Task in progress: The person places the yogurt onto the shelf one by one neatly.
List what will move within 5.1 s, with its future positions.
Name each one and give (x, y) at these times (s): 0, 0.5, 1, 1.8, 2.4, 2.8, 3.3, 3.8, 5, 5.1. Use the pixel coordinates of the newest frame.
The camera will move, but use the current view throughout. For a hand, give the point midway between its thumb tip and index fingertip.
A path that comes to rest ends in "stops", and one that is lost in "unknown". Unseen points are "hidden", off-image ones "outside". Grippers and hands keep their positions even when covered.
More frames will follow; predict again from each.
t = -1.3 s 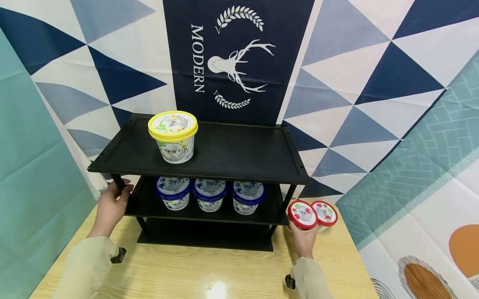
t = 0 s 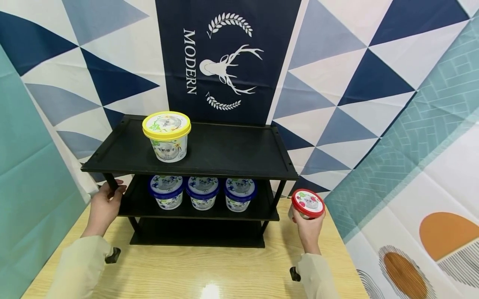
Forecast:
red-lidded yogurt tub: (306, 207) (309, 203) (309, 200) (316, 194) (323, 192) (331, 191) (331, 187) (330, 186) (313, 175) (312, 175)
right hand: (315, 204) (318, 200) (318, 197) (324, 191) (332, 190) (339, 188) (340, 185) (339, 183) (322, 172) (320, 172)

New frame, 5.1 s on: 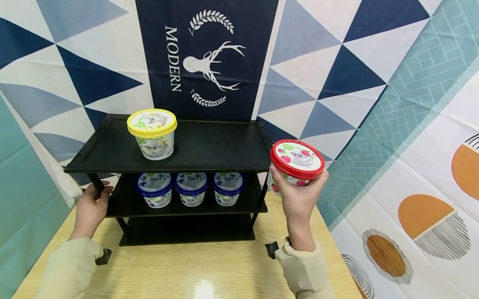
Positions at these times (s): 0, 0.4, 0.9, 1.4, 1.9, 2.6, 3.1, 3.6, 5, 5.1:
red-lidded yogurt tub: (295, 165) (291, 163) (283, 158) (275, 154) (269, 151) (258, 146) (245, 140) (229, 138) (201, 136) (200, 136)
right hand: (302, 162) (299, 159) (291, 154) (283, 149) (277, 146) (266, 141) (252, 134) (236, 130) (210, 128) (208, 128)

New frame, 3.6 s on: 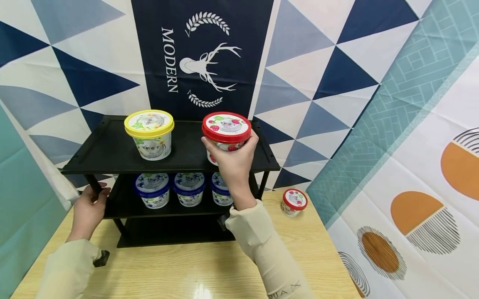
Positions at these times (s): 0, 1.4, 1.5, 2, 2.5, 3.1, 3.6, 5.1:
red-lidded yogurt tub: (226, 138) (199, 136) stops
right hand: (233, 130) (207, 128) (205, 129) (204, 129) (205, 132) (207, 139) (207, 139) (216, 137)

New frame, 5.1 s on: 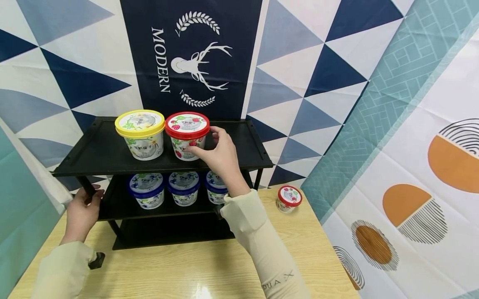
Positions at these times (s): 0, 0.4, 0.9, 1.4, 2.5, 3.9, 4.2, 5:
right hand: (208, 136) (223, 137) (247, 134) (267, 134) (292, 151) (312, 191) (314, 195) (310, 203)

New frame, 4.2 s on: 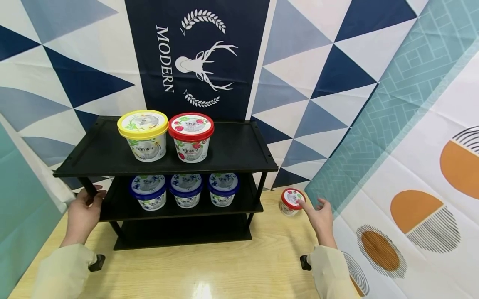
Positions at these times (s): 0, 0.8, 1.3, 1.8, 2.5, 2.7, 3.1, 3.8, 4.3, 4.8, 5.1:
right hand: (319, 199) (315, 207) (313, 211) (311, 212) (307, 212) (306, 212) (307, 211) (306, 212) (303, 208) (301, 206) (301, 205)

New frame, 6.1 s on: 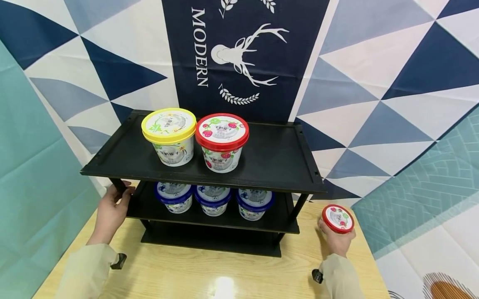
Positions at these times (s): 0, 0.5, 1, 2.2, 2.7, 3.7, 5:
red-lidded yogurt tub: (336, 221) (336, 221) (336, 221) (347, 226) (357, 222) (364, 219) (379, 218)
right hand: (346, 225) (345, 224) (344, 224) (356, 227) (366, 222) (374, 217) (393, 215)

